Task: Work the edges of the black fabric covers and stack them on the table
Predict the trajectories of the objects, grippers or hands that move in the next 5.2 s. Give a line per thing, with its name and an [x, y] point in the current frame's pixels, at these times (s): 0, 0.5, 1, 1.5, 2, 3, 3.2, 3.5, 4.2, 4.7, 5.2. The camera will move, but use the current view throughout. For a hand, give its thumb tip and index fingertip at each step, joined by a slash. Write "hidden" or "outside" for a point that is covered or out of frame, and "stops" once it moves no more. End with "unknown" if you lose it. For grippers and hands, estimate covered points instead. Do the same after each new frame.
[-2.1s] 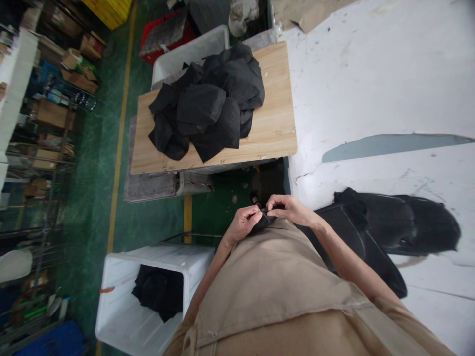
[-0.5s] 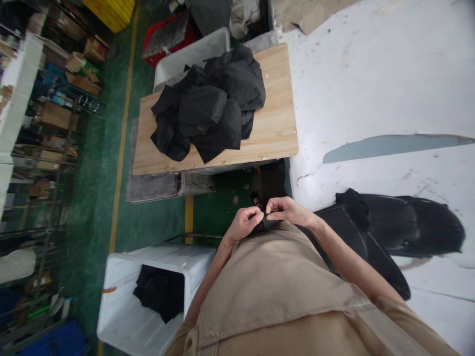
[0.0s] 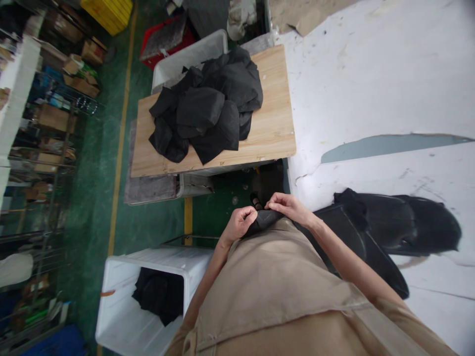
black fabric cover: [263, 220] [261, 217] [261, 218] [260, 221] [263, 219] [262, 216] [262, 214] [256, 217] [259, 219] [261, 214] [261, 209]
left hand: [257, 212]/[254, 222] [253, 208]/[249, 219] [253, 209]/[249, 220] [258, 210]/[254, 220] [260, 212]/[256, 222] [245, 204]/[242, 214] [242, 204]/[238, 213] [250, 204]/[247, 214] [253, 208]/[252, 213] [241, 205]/[240, 211] [241, 202]/[239, 209]
right hand: [270, 205]/[271, 208] [271, 214]/[272, 208] [269, 214]/[272, 211] [259, 222]/[266, 218] [263, 217]/[268, 217] [275, 218]/[287, 217] [281, 215]/[286, 216] [263, 211]/[266, 214] [264, 209]/[274, 213] [279, 200]/[281, 195] [284, 186]/[285, 198]

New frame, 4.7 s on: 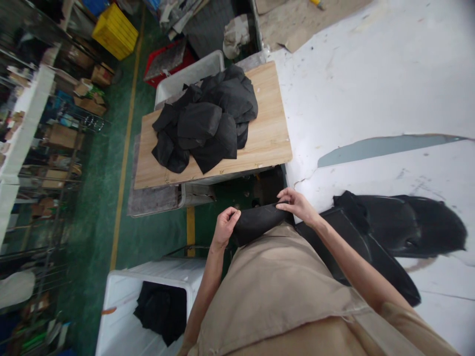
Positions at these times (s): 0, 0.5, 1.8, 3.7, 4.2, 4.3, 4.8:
black fabric cover: [260, 221] [260, 216] [213, 157] [200, 122] stops
black fabric cover: [343, 238] [343, 238] [343, 238] hidden [221, 194] [213, 196] [219, 207]
left hand: [240, 212]/[239, 219] [239, 209]/[238, 217] [196, 165]/[199, 169] unknown
right hand: [276, 205]/[279, 201] [281, 191]/[283, 203] [311, 198]/[310, 197] unknown

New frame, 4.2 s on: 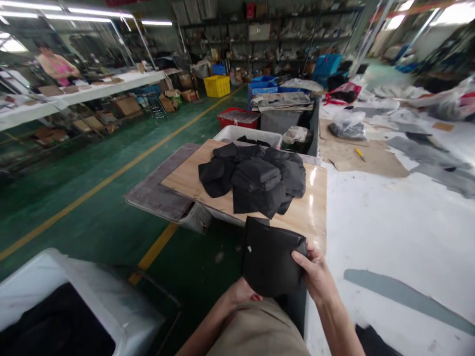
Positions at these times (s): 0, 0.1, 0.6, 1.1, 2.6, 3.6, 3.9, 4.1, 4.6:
black fabric cover: [273, 257] [264, 254] [270, 271] [272, 278] [281, 275] [285, 279] [290, 284] [292, 288] [288, 298]
left hand: [266, 285]/[263, 286] [264, 288]/[261, 284] [252, 255]/[240, 235] [246, 258]/[241, 250] [238, 251]/[236, 264] [235, 254]/[237, 252] [254, 263]/[252, 258] [269, 269]/[265, 270] [264, 273]/[263, 278]
right hand: [292, 252]/[293, 247] [290, 246]/[289, 241] [282, 255]/[282, 252] [300, 252]/[290, 254] [292, 260]/[293, 260] [297, 257]/[299, 262] [293, 262]/[296, 267] [288, 266]/[291, 269] [283, 279]/[287, 276]

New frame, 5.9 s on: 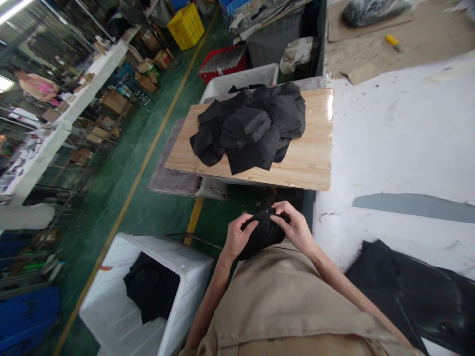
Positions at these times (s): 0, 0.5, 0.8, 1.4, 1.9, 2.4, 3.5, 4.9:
left hand: [257, 221]/[257, 223] [261, 222]/[260, 224] [262, 221]/[261, 224] [266, 222]/[264, 223] [270, 223]/[266, 225] [266, 221]/[265, 226] [258, 218]/[258, 227] [266, 216]/[265, 220]
right hand: [272, 216]/[276, 217] [269, 218]/[271, 218] [270, 217]/[272, 218] [268, 220]/[267, 218] [269, 219]/[269, 218] [271, 214]/[273, 216] [272, 215]/[276, 215] [268, 224]/[269, 224]

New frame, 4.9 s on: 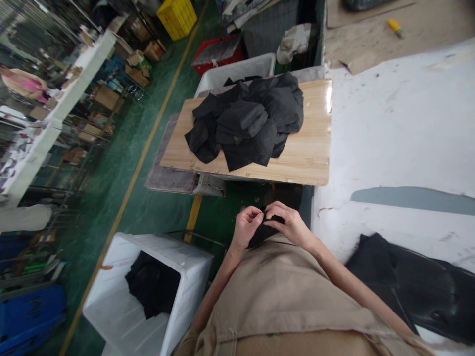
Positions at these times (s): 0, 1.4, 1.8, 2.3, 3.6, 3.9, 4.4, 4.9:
black fabric cover: [265, 228] [273, 227] stops
left hand: [264, 214]/[263, 217] [268, 218]/[266, 221] [270, 220]/[268, 223] [271, 220]/[268, 223] [268, 216]/[271, 221] [272, 224]/[273, 219] [271, 221]/[273, 221] [272, 220]/[271, 224]
right hand: [265, 222]/[266, 222] [273, 217]/[271, 212] [272, 221]/[270, 214] [272, 221]/[271, 214] [273, 220]/[274, 220] [275, 217]/[276, 217] stops

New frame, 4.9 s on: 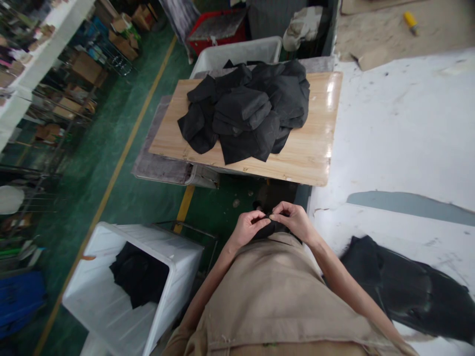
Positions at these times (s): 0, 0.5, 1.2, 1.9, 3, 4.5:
black fabric cover: [271, 227] [268, 225] [257, 222] [256, 217] [257, 224] [256, 224]
left hand: [269, 220]/[267, 224] [267, 216]/[267, 219] [248, 207]/[248, 214] [243, 207]/[243, 214] [240, 209]/[240, 216] [240, 213]/[237, 219]
right hand: [270, 216]/[275, 218] [270, 213]/[275, 216] [268, 213]/[274, 213] [269, 212]/[274, 207] [270, 209]/[271, 212] [269, 212]/[274, 214]

